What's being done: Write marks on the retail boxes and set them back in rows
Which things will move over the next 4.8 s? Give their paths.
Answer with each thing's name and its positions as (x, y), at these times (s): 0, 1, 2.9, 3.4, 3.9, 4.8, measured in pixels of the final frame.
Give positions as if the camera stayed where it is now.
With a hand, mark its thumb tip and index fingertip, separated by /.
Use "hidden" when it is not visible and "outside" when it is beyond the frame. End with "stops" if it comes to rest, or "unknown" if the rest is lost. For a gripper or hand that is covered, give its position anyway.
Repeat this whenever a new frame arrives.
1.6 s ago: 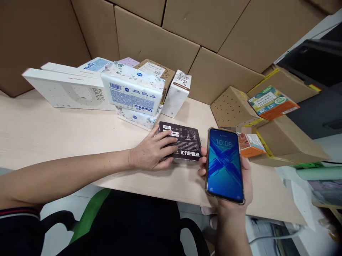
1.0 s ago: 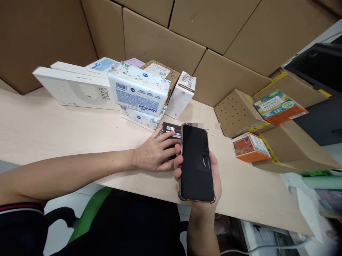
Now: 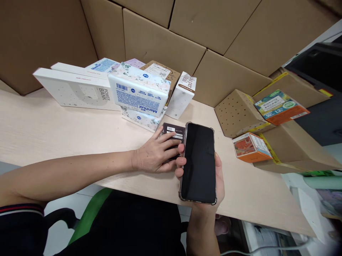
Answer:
smartphone in clear case: (198, 163) (226, 180) stops
dark brown retail box: (174, 137) (174, 137) hidden (228, 108) stops
white Su-per Meal box: (182, 95) (182, 95) (182, 95) (180, 95) (194, 103) (192, 124)
left hand: (175, 162)/(180, 151) (175, 163)/(183, 148) (174, 165)/(183, 166) (173, 165)/(180, 166) (174, 162)/(182, 154) (168, 139)/(170, 123)
right hand: (211, 150)/(184, 144) (221, 180)/(226, 168) unknown

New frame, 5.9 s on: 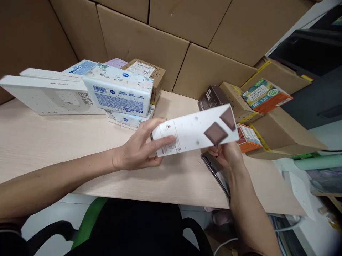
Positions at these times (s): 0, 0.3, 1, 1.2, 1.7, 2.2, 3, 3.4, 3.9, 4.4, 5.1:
white Su-per Meal box: (194, 131) (188, 137) (184, 137) (183, 137) (182, 137) (186, 147) stops
black and clear pen: (189, 145) (189, 145) (189, 145) (189, 145) (189, 145) (217, 132) (202, 121) (205, 123) (202, 123) (203, 122) (227, 115)
left hand: (161, 150)/(177, 139) (162, 153)/(174, 158) (156, 158)/(172, 161) (154, 161)/(173, 160) (168, 147)/(169, 125) (165, 166)/(169, 154) (170, 173)/(176, 157) (170, 174)/(176, 158) (170, 173)/(176, 158) (170, 172)/(175, 158) (170, 170)/(176, 158)

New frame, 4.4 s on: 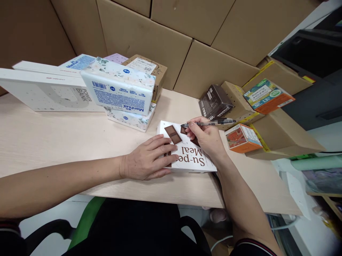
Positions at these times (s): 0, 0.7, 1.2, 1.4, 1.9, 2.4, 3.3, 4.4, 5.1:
smartphone in clear case: (225, 179) (225, 179) (225, 179) (225, 179) (225, 178) (236, 141) (192, 129) (236, 139) (223, 170)
white Su-per Meal box: (186, 147) (187, 147) (187, 147) (187, 147) (185, 139) (183, 132) (168, 128) (184, 131) (185, 131)
black and clear pen: (208, 123) (233, 116) (207, 132) (203, 136) stops
left hand: (171, 172)/(176, 158) (170, 170)/(177, 158) (171, 172)/(176, 157) (171, 172)/(177, 157) (171, 157)/(176, 146) (172, 149)/(176, 137) (169, 154)/(176, 142) (166, 151)/(174, 141) (166, 148)/(174, 137)
right hand: (188, 122)/(189, 126) (215, 117)/(217, 123) (207, 134)/(213, 139) (214, 143)/(219, 144) (218, 171)/(224, 157) (240, 118)/(210, 116) (204, 115)/(179, 115) (242, 128)/(224, 124) (219, 169)/(221, 158)

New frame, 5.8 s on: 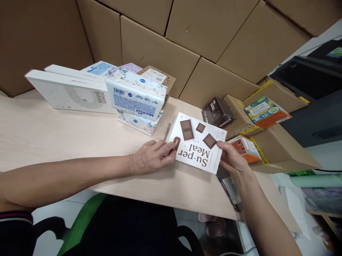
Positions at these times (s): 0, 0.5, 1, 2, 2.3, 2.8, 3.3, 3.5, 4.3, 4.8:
white Su-per Meal box: (197, 142) (208, 104) (206, 108) (210, 109) stops
black and clear pen: (209, 144) (209, 144) (209, 144) (209, 144) (209, 144) (209, 144) (209, 144) (209, 144) (258, 148) (227, 142)
floral Manhua tissue pack: (136, 93) (136, 93) (136, 93) (191, 137) (190, 136) (189, 139) (191, 142) (194, 146) (194, 146) (191, 145)
left hand: (167, 152)/(175, 153) (166, 153)/(175, 151) (168, 154)/(171, 153) (159, 146)/(167, 137) (168, 148)/(174, 128) (169, 147)/(178, 133) (169, 154)/(176, 148) (169, 157)/(172, 154) (170, 153)/(181, 143) (172, 153)/(183, 144)
right hand: (214, 140)/(208, 138) (203, 113)/(223, 107) (193, 108)/(210, 91) (200, 146)/(208, 128) (203, 143)/(199, 137) (207, 143)/(204, 139) (216, 140)/(205, 143) (213, 141)/(208, 144) (236, 137)/(237, 137) (204, 134)/(202, 138)

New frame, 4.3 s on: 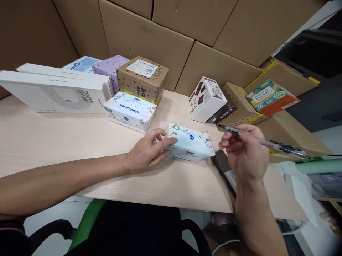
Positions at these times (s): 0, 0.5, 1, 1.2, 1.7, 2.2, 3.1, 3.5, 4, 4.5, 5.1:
smartphone in clear case: (225, 171) (225, 171) (225, 171) (225, 171) (225, 171) (225, 171) (228, 172) (247, 173) (202, 169) (194, 166) (194, 166)
black and clear pen: (262, 141) (227, 137) (222, 137) (221, 137) (225, 136) (206, 131) hidden hidden hidden hidden hidden
floral Manhua tissue pack: (190, 143) (186, 142) (186, 143) (185, 143) (186, 143) (190, 141) (189, 143) (190, 143) (177, 140) (174, 137) (174, 138)
right hand: (236, 129)/(238, 129) (201, 129)/(199, 133) (197, 130)/(195, 135) (195, 131)/(194, 136) (201, 127)/(199, 132) (206, 142)/(199, 137) (223, 176)/(231, 162) (244, 169)/(248, 159) (219, 155)/(186, 151) (210, 151)/(182, 145) (211, 151)/(183, 145)

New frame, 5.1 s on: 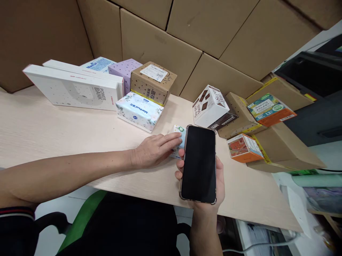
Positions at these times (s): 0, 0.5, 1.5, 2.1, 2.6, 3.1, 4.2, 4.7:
smartphone in clear case: (199, 164) (245, 176) hidden (227, 182) stops
floral Manhua tissue pack: (180, 139) (192, 145) (189, 143) (242, 134) (229, 137) hidden (225, 136) (225, 136)
floral Manhua tissue pack: (139, 112) (139, 112) (139, 112) (139, 112) (139, 112) (139, 112) (172, 131) (181, 136)
left hand: (171, 149)/(183, 141) (171, 149)/(181, 141) (167, 145)/(179, 136) (167, 146)/(177, 133) (169, 152)/(178, 147) (171, 161)/(177, 157) (169, 168)/(177, 168) (165, 131)/(165, 116)
right hand: (214, 153)/(188, 146) (258, 174)/(235, 156) (195, 162)/(212, 133) (237, 153)/(266, 138) (228, 147)/(247, 139) unknown

